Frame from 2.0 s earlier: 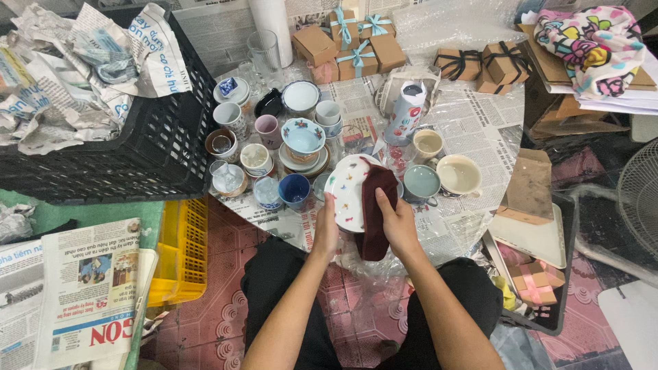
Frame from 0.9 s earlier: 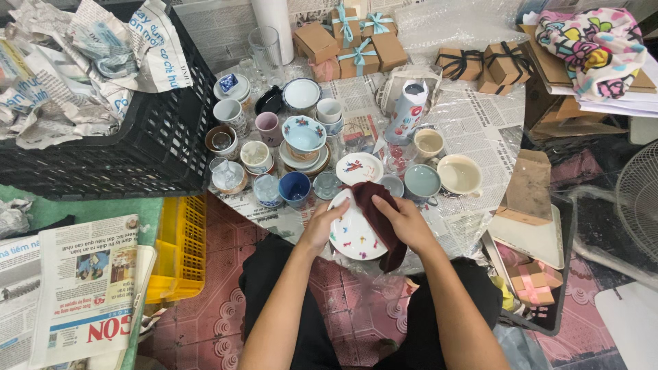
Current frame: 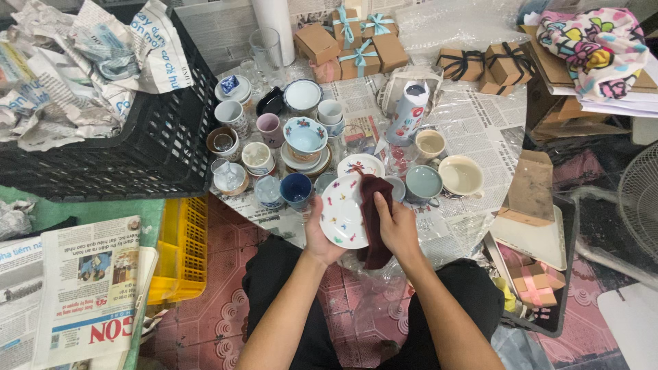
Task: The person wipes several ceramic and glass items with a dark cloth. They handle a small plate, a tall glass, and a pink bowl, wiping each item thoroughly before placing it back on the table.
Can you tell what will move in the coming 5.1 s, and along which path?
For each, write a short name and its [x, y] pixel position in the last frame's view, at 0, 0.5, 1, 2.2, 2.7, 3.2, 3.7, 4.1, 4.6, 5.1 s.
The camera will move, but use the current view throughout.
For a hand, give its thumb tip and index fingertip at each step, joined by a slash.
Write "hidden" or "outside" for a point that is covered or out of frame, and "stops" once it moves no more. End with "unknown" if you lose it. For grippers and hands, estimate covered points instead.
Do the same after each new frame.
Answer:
white saucer with colorful pattern: [352, 211] [343, 204] [333, 200] [355, 197] [353, 197] [337, 198] [337, 202] [342, 202] [334, 201] [344, 207]
dark maroon cloth: [376, 218] [394, 198] [358, 208] [358, 211] [357, 209] [347, 217] [357, 211] [352, 208] [347, 216] [355, 211]
left hand: [315, 197]/[348, 189] [310, 194]/[338, 182] [292, 190]/[326, 178] [322, 199]/[355, 201] [322, 198]/[355, 201] [302, 190]/[330, 175] [306, 192]/[335, 176] [317, 197]/[344, 187] [304, 191]/[332, 173] [313, 198]/[342, 189]
right hand: [377, 196]/[379, 211] [398, 202]/[395, 195] [341, 237]/[351, 231] [334, 238]/[343, 233] [333, 235]/[338, 232] [329, 253]/[332, 244] [352, 236]/[354, 225] [340, 235]/[346, 229] [344, 241]/[345, 231] [345, 234]/[350, 230]

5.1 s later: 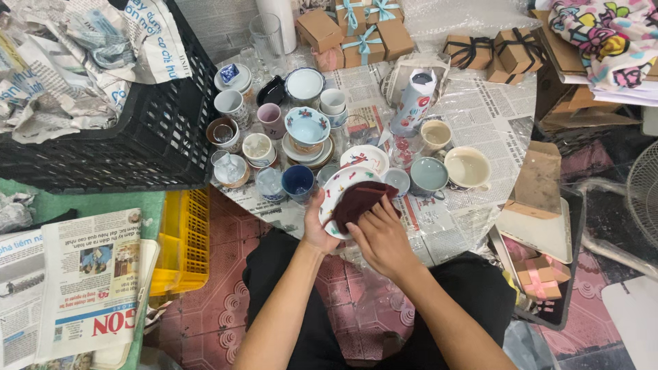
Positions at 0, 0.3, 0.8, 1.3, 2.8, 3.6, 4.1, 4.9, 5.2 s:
white saucer with colorful pattern: [350, 199] [351, 190] [349, 200] [359, 183] [392, 258] [389, 236] [398, 232] [380, 218] [375, 214]
dark maroon cloth: [362, 203] [360, 212] [369, 200] [372, 200] [399, 214] [395, 201] [383, 194] [386, 187] [352, 219]
left hand: [318, 190]/[348, 181] [313, 185]/[349, 183] [317, 184]/[348, 175] [323, 189]/[359, 188] [367, 211]/[378, 191] [365, 195]/[384, 208] [363, 204]/[365, 214] [361, 200]/[366, 187] [358, 195]/[359, 188]
right hand: [351, 227]/[357, 223] [336, 244]/[342, 239] [363, 223]/[367, 217] [341, 233]/[341, 223] [393, 228]/[389, 227] [396, 209]/[395, 201] [406, 205]/[406, 199] [394, 195]/[404, 196] [411, 192]/[398, 195]

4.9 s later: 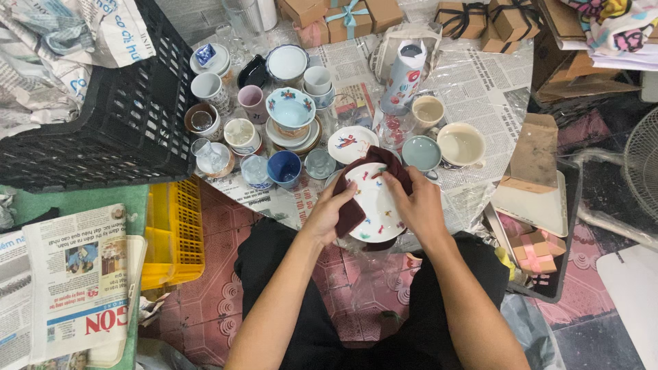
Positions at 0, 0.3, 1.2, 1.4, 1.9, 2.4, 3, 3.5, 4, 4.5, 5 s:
white saucer with colorful pattern: [373, 202] [368, 198] [357, 192] [361, 193] [384, 179] [373, 210] [373, 241] [354, 188] [362, 202] [367, 224] [355, 179]
dark maroon cloth: [378, 170] [344, 204] [385, 210] [386, 202] [399, 199] [393, 204] [372, 218] [371, 199] [382, 202] [370, 201] [362, 204]
left hand: [353, 184]/[359, 170] [349, 179]/[351, 172] [336, 174]/[334, 156] [341, 177]/[340, 159] [355, 199]/[357, 167] [349, 199]/[354, 181] [361, 211]/[369, 200] [322, 176]/[322, 162] [340, 181]/[343, 169] [356, 190]/[364, 180] [321, 181]/[321, 168]
right hand: [387, 177]/[398, 178] [404, 174]/[392, 177] [400, 201]/[395, 179] [385, 201]/[381, 198] [413, 174]/[407, 177] [397, 198]/[397, 196] [384, 212]/[391, 208] [385, 182]/[381, 182] [388, 189]/[396, 195] [383, 196]/[386, 197] [380, 189]/[373, 193]

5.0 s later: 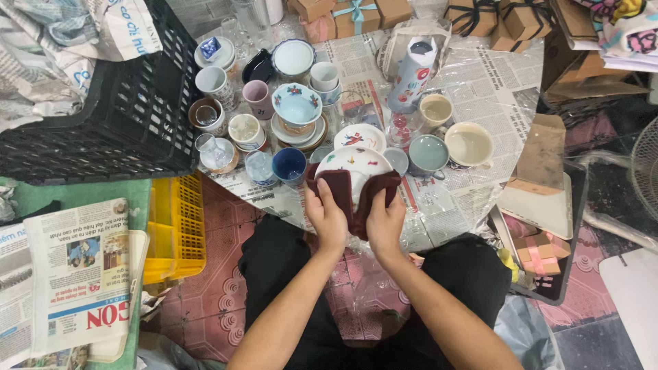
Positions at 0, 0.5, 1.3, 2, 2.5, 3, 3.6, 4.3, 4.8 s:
white saucer with colorful pattern: [356, 179] [360, 171] [376, 229] [365, 169] [368, 181] [353, 193] [372, 171] [362, 179] [356, 174]
dark maroon cloth: [363, 203] [367, 199] [390, 223] [374, 191] [380, 201] [362, 206] [375, 194] [371, 199] [363, 198]
left hand: [322, 181]/[322, 168] [330, 176]/[335, 166] [358, 214]/[367, 204] [349, 193]/[340, 160] [356, 196]/[353, 169] [330, 173]/[334, 180] [353, 188]/[347, 169] [333, 180]/[340, 179] [353, 189]/[349, 178]
right hand: [381, 188]/[374, 192] [384, 185]/[379, 189] [398, 221]/[402, 223] [379, 190]/[390, 158] [399, 168]/[397, 166] [366, 203]/[368, 191] [405, 174]/[394, 188] [391, 179]/[385, 186] [371, 189]/[372, 185]

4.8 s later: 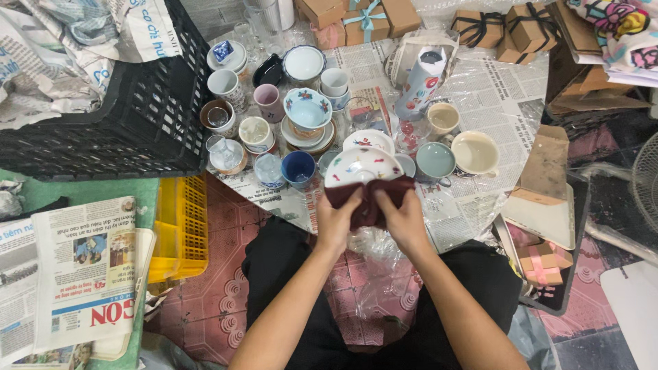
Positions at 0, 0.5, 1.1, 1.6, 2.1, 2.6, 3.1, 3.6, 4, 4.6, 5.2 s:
white saucer with colorful pattern: [364, 178] [373, 180] [370, 181] [372, 179] [362, 177] [369, 181] [366, 210] [367, 194] [361, 177] [378, 170] [393, 173]
dark maroon cloth: [370, 201] [380, 200] [373, 203] [375, 199] [371, 202] [373, 207] [376, 226] [376, 215] [362, 209] [383, 205] [406, 202]
left hand: [361, 192]/[356, 182] [352, 192]/[355, 195] [351, 190]/[353, 193] [353, 189]/[358, 182] [356, 196]/[351, 177] [343, 182]/[344, 199] [357, 198]/[359, 196] [351, 184]/[357, 180] [335, 177]/[328, 161] [361, 192]/[370, 191] [391, 221]/[390, 214]
right hand: [378, 192]/[379, 189] [397, 177]/[394, 193] [382, 188]/[384, 187] [368, 194]/[383, 180] [373, 197]/[377, 183] [393, 184]/[397, 192] [386, 204]/[387, 206] [396, 190]/[394, 195] [369, 201]/[365, 196] [399, 187]/[390, 190] [424, 182]/[407, 187]

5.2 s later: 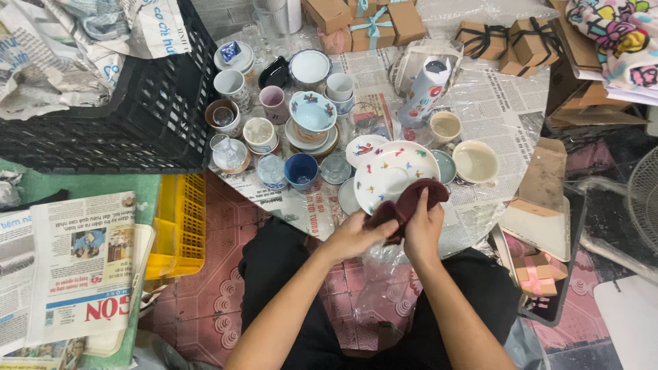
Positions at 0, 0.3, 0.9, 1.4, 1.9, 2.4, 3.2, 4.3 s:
white saucer with colorful pattern: [396, 180] [397, 184] [398, 196] [360, 167] [366, 65] [365, 84] [346, 95] [346, 95]
dark maroon cloth: [408, 209] [409, 210] [414, 211] [430, 215] [396, 228] [403, 231] [393, 245] [400, 242]
left hand: [394, 227]/[391, 220] [359, 195]/[361, 179] [366, 215]/[368, 188] [331, 181]/[335, 167] [356, 62]/[352, 40] [358, 39]/[354, 21] [406, 69]/[388, 64] [413, 74]/[397, 58]
right hand: [426, 190]/[410, 194] [427, 189]/[411, 192] [418, 189]/[416, 188] [440, 191]/[437, 200] [406, 231]/[409, 214] [400, 244]/[398, 227] [386, 262]/[388, 251] [383, 264]/[389, 246]

